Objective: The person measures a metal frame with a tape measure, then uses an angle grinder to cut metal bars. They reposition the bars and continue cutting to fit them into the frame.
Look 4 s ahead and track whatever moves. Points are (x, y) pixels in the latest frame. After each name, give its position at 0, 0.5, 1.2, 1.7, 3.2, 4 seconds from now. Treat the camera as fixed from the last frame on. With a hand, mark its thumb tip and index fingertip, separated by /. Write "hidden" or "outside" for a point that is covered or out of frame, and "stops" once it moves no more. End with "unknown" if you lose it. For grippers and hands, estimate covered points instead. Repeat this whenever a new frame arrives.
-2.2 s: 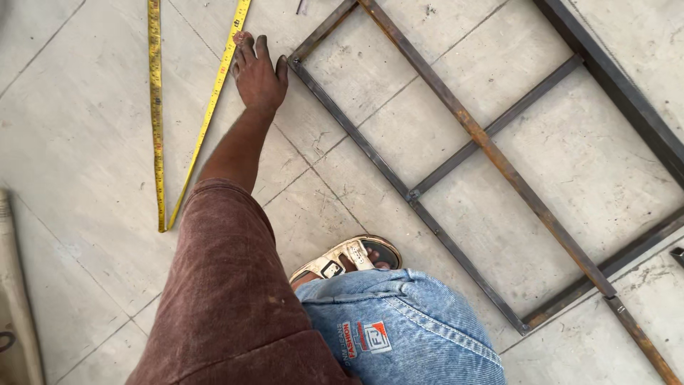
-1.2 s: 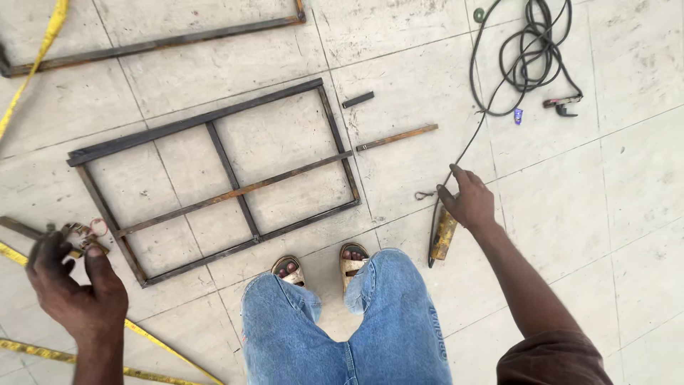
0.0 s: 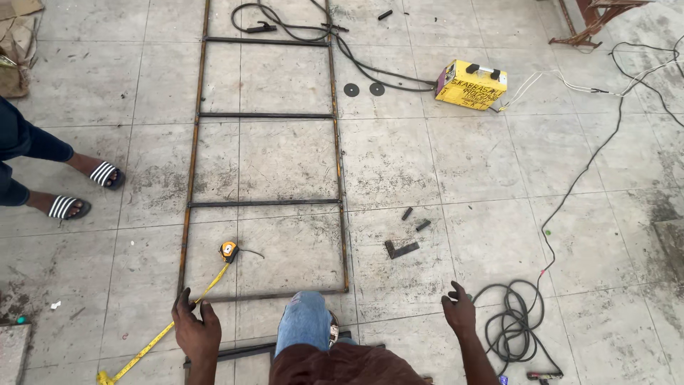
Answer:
left hand: (201, 313)/(182, 300) (259, 110)/(247, 99) outside outside outside (443, 53)/(446, 63)
right hand: (439, 300)/(450, 282) (436, 176)/(449, 175) (461, 5)/(467, 5) outside outside (325, 23)/(314, 27)

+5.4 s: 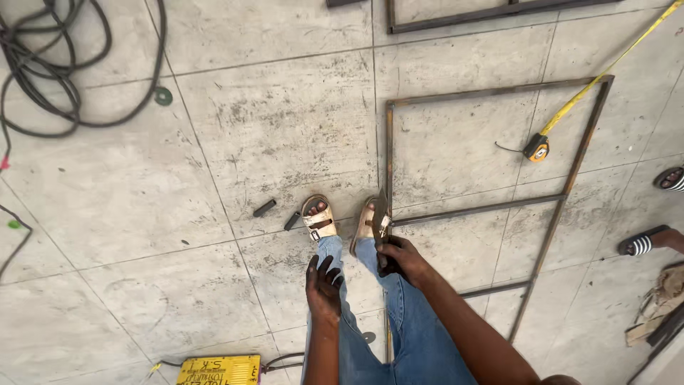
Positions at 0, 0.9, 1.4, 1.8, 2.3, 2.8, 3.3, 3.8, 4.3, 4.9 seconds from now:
steel try square: (381, 233) hidden hidden hidden hidden outside outside outside outside outside
long dark grey metal bar: (524, 9) (524, 9) (524, 9) (524, 9) (524, 9) (524, 9) outside (436, 18) stops
left hand: (312, 269)/(318, 255) outside unknown
right hand: (377, 247)/(375, 249) outside outside unknown

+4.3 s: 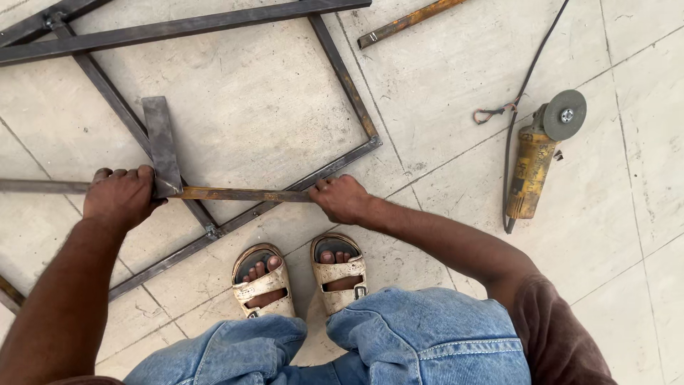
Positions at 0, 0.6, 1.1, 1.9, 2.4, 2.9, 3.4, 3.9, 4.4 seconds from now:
steel try square: (162, 155) (135, 123) (310, 120) (343, 139) (390, 101) (411, 99) (430, 57) stops
yellow angle grinder: (538, 156) (538, 156) (547, 151) (513, 174) (515, 174) (511, 173) (516, 167) (601, 167) (561, 241)
long rusty metal bar: (171, 191) (202, 169) (322, 116) stops
left hand: (170, 198)/(139, 179) (171, 170)/(134, 153) (285, 123)/(269, 119) (328, 125)/(318, 138) (371, 97)/(350, 105) (392, 87)/(375, 70) (471, 120)/(472, 104) (486, 237)/(517, 161) (392, 160)/(412, 109)
right hand: (330, 200)/(320, 189) (334, 132)/(329, 111) (514, 151)/(570, 156) (490, 187)/(516, 190) (491, 190)/(518, 194) (487, 187)/(514, 190) (495, 180)/(522, 181) (593, 172)/(588, 154) (537, 265)/(579, 259)

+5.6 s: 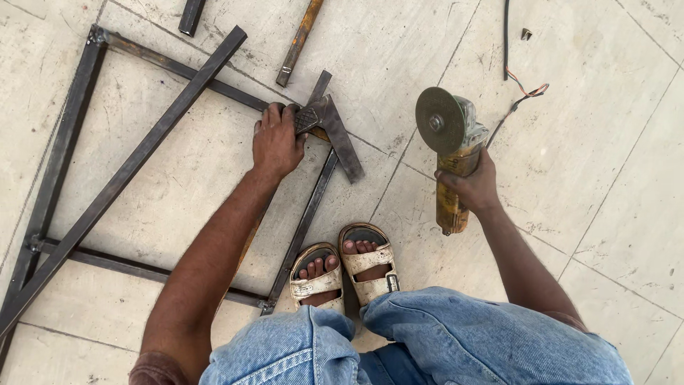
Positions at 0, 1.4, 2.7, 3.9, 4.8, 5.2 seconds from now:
steel try square: (332, 128) (332, 128) (348, 108) stops
yellow angle grinder: (457, 160) (458, 141) (448, 135) (426, 123) (412, 119) (415, 120)
long rusty metal bar: (256, 227) (270, 202) (280, 204) (283, 200) stops
left hand: (303, 136)/(290, 107) (292, 190)/(268, 177) (329, 103)/(314, 93) (340, 94)/(330, 95) (341, 93)/(333, 94) (344, 93)/(336, 92)
right hand: (440, 174)/(459, 146) (443, 146)/(452, 130) (438, 147)/(446, 129) (412, 135)/(423, 114) (399, 134)/(412, 110) (400, 134)/(414, 111)

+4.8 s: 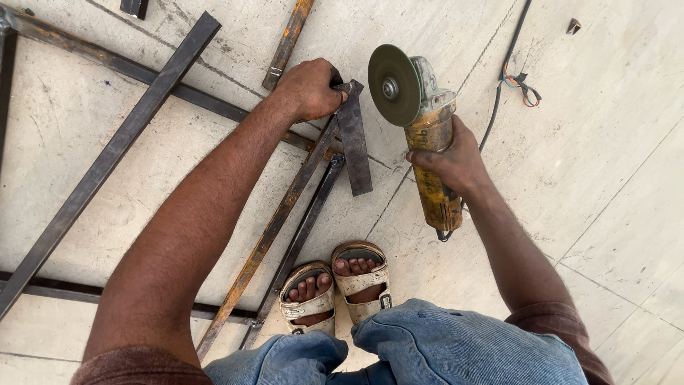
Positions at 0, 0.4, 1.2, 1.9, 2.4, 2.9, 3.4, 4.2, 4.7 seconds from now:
steel try square: (352, 128) (355, 131) (354, 131) (356, 129) (357, 129) (358, 131) (363, 135) stops
left hand: (345, 99)/(334, 95) (349, 99)/(338, 92) (348, 98)/(338, 92) (350, 96)/(342, 89) (350, 96)/(342, 90) (351, 98)/(342, 92) (358, 102)/(348, 98) stops
right hand: (412, 158)/(429, 126) (414, 159)/(431, 127) (416, 160)/(433, 127) (416, 158)/(432, 127) (415, 160)/(432, 128) (412, 160)/(430, 129) (414, 162)/(433, 131) (410, 170)/(428, 142) (406, 164)/(424, 138)

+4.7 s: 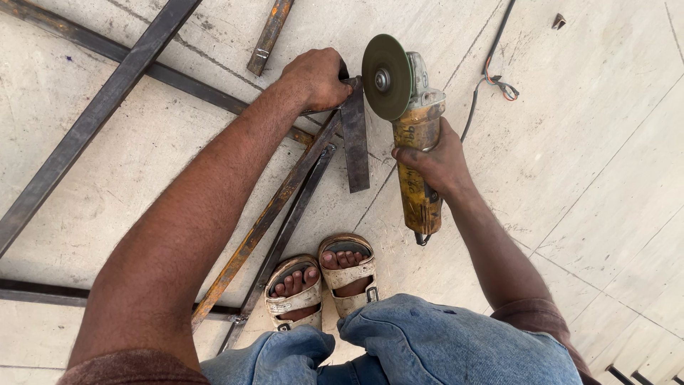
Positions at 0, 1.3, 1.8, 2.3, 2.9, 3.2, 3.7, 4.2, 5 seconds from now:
steel try square: (354, 126) (282, 120) stops
yellow angle grinder: (416, 137) (435, 138) (427, 108) (427, 109) (427, 110) (426, 111) (425, 108) (426, 110) (421, 111)
long rusty metal bar: (266, 221) (283, 189) (290, 192) (291, 194) stops
left hand: (346, 92)/(337, 84) (295, 187)/(274, 169) (301, 196)/(279, 181) stops
right hand: (397, 155)/(414, 129) (412, 152)/(433, 122) (407, 129)/(428, 95) (408, 131)/(429, 98) (408, 132)/(428, 99) (407, 131)/(426, 99) (406, 130)/(421, 93) (406, 133)/(423, 94) (401, 132)/(417, 98)

